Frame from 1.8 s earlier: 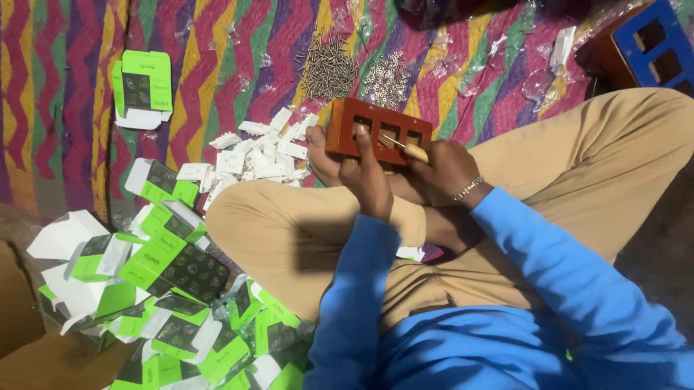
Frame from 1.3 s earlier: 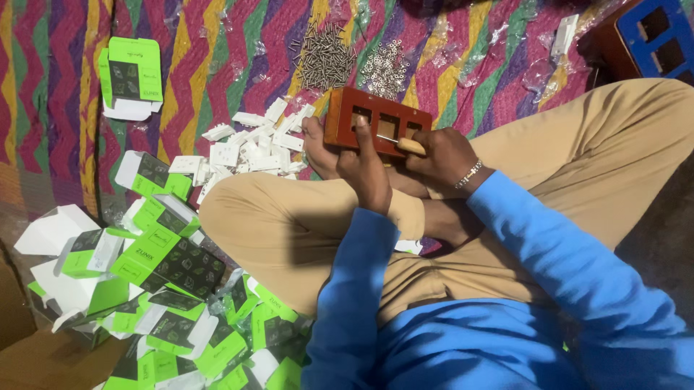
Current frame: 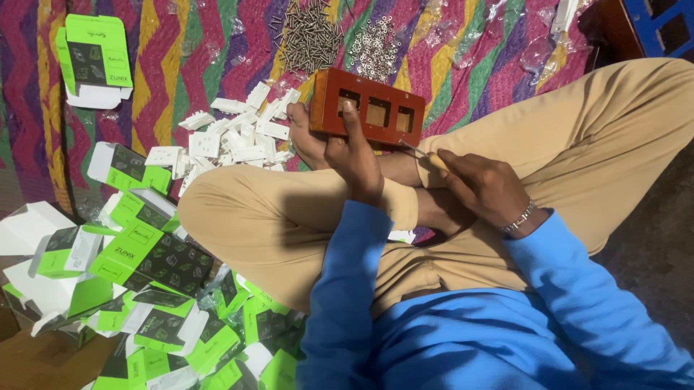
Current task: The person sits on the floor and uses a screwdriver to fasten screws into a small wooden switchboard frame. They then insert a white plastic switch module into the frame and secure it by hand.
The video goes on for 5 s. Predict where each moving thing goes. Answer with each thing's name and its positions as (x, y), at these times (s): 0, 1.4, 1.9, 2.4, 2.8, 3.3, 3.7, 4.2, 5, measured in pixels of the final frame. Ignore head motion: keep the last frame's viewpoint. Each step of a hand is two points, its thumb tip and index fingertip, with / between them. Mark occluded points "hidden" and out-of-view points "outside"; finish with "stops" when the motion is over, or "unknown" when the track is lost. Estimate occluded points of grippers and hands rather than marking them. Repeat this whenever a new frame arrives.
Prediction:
wooden-handled screwdriver: (435, 160) (439, 145) (440, 140) (442, 138) (439, 140) (449, 139) (449, 135) (474, 133) (456, 136)
left hand: (345, 111)/(326, 98) (354, 107)/(307, 105) (355, 107)/(305, 106) (352, 106)/(320, 101) (355, 106)/(312, 102) (340, 112)/(321, 100) (347, 111)/(320, 104) (345, 115)/(330, 101) (344, 117)/(330, 105)
right hand: (447, 176)/(438, 151) (444, 157)/(435, 142) (447, 154)/(433, 132) (451, 144)/(450, 134) (446, 160)/(434, 139) (460, 145)/(463, 128) (465, 137)/(473, 124) (496, 131)/(501, 127) (479, 121)/(483, 127)

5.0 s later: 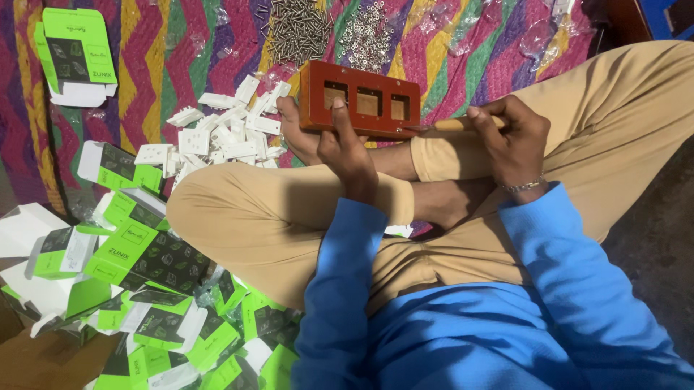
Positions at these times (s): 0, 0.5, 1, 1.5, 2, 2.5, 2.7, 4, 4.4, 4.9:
red-brown wooden switchboard frame: (361, 101) (361, 101) (363, 99) (363, 100) (364, 99) (363, 99) (363, 100) (362, 79) stops
wooden-handled screwdriver: (452, 126) (451, 126) (449, 127) (444, 129) (444, 124) (442, 124) (443, 123) (411, 83) hidden hidden
left hand: (335, 110)/(322, 96) (335, 109)/(309, 98) (341, 104)/(317, 90) (344, 103)/(339, 92) (345, 105)/(334, 96) (346, 103)/(342, 95) (343, 105)/(325, 98) (346, 73)/(344, 79) (344, 68)/(323, 59) (345, 71)/(343, 67)
right hand: (476, 110)/(481, 116) (476, 111)/(480, 117) (462, 122)/(471, 117) (456, 135)/(457, 119) (448, 129)/(465, 111) (455, 123)/(465, 109) (456, 125)/(469, 110) (393, 113)/(389, 84) (397, 117)/(395, 95) (395, 118)/(386, 104)

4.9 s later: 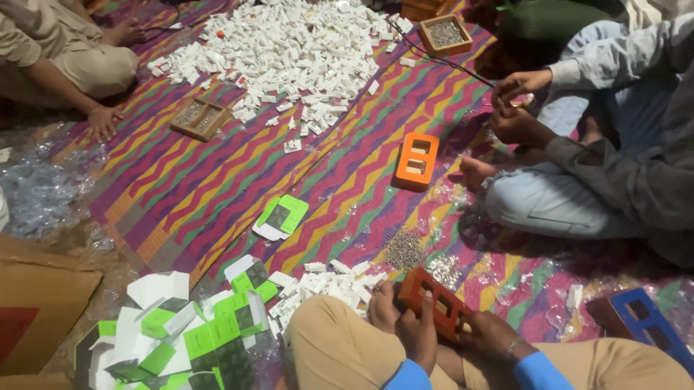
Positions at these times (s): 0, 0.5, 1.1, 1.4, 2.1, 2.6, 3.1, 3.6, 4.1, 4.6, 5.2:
red-brown wooden switchboard frame: (436, 302) (436, 305) (447, 343) (443, 347) (442, 310) (447, 326) (448, 326) (452, 326) (457, 326) (462, 329) (462, 328)
wooden-handled screwdriver: hidden hidden (477, 331) (463, 329) (526, 333) (475, 356) (467, 355) (471, 356) (477, 361) (476, 360) (484, 354)
left hand: (429, 295)/(425, 294) (417, 295)/(416, 289) (432, 301)/(393, 275) (452, 315)/(437, 294) (435, 304)/(422, 290) (436, 335)/(431, 313) (437, 337)/(430, 313) (442, 341)/(425, 311) (452, 347)/(431, 316) stops
right hand: (455, 344)/(449, 331) (517, 297)/(535, 275) (459, 333)/(456, 317) (449, 333)/(447, 318) (560, 336)/(539, 331) (492, 373)/(489, 357) (484, 372)/(480, 356) (480, 371)/(477, 351) (474, 367)/(460, 349) (494, 379)/(472, 349) (482, 359)/(469, 345)

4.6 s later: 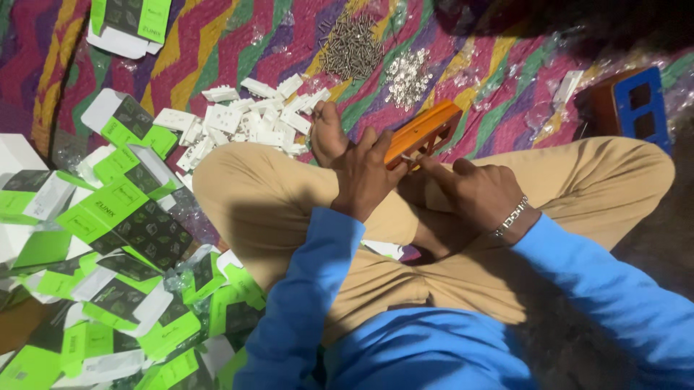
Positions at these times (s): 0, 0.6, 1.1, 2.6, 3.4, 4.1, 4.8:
left hand: (406, 164)/(386, 130) (406, 160)/(385, 126) (407, 163)/(388, 127) (404, 154)/(403, 131) (409, 160)/(403, 136) (412, 153)/(402, 132) (412, 155)/(402, 131)
right hand: (449, 186)/(428, 158) (439, 167)/(425, 154) (449, 179)/(421, 153) (455, 167)/(440, 173) (453, 181)/(433, 164) (446, 189)/(436, 167) (444, 189)/(433, 169)

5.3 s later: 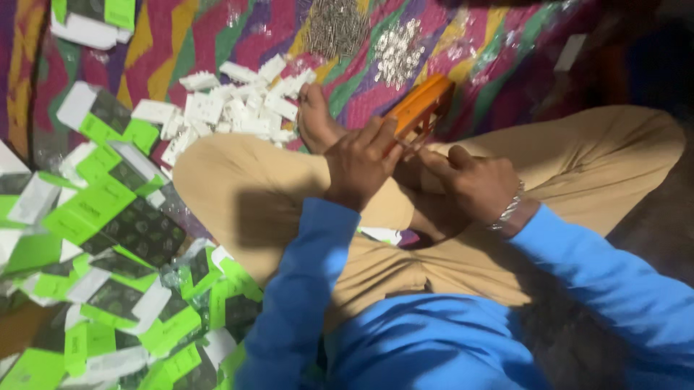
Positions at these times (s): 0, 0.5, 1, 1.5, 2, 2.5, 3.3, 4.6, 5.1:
red-brown wooden switchboard frame: (415, 114) (416, 113) (416, 114) (415, 114) (414, 113) (407, 118) (396, 127) (406, 112) (391, 117)
wooden-handled screwdriver: (429, 157) (430, 155) (430, 153) (430, 153) (428, 162) (443, 149) (574, 85) (536, 54) (364, 86)
white plastic switch module: (570, 52) (570, 52) (570, 52) (570, 52) (570, 52) (570, 52) (570, 52) hidden (295, 82)
left hand: (401, 148)/(394, 121) (399, 139)/(392, 115) (400, 145)/(395, 121) (400, 140)/(392, 115) (400, 141)/(388, 113) (393, 145)/(378, 117) (373, 137)/(366, 114) (396, 117)/(389, 97) (400, 118)/(394, 110)
right hand: (445, 173)/(423, 147) (434, 167)/(408, 136) (428, 178)/(398, 142) (440, 173)/(411, 138) (425, 173)/(406, 149) (455, 162)/(443, 137) (559, 91)/(572, 84) (503, 58)/(508, 55) (365, 82)/(353, 60)

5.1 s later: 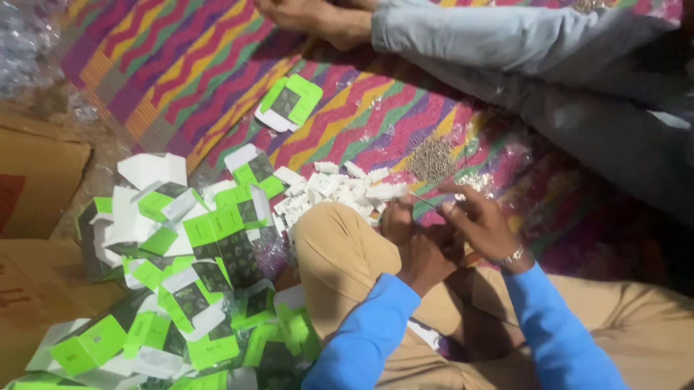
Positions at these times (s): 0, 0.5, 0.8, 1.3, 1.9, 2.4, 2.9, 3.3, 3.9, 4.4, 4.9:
red-brown wooden switchboard frame: (455, 241) (468, 253) (471, 254) (473, 254) (469, 248) (470, 244) (475, 241) (476, 237) (473, 244) (467, 242) (464, 243)
wooden-handled screwdriver: (445, 211) (500, 282) (480, 290) (478, 288) (483, 271) (489, 257) (490, 256) (489, 260) (487, 266) (472, 292) (474, 288)
white plastic switch module: (388, 192) (344, 125) stops
left hand: (463, 243)/(459, 236) (461, 267)/(458, 236) (458, 269)/(456, 238) (463, 267)/(459, 240) (462, 262)/(464, 237) (461, 258)/(463, 232) (461, 250)/(464, 232) (464, 260)/(464, 243) (464, 259)/(462, 232) (449, 253)/(445, 230) (446, 258)/(441, 226)
right hand: (447, 209)/(441, 192) (500, 295)/(499, 269) (482, 302)/(482, 280) (478, 301)/(479, 277) (492, 285)/(476, 257) (501, 272)/(473, 251) (485, 263)/(480, 246) (497, 271)/(475, 253) (493, 272)/(483, 258) (476, 303)/(472, 287) (471, 298)/(474, 279)

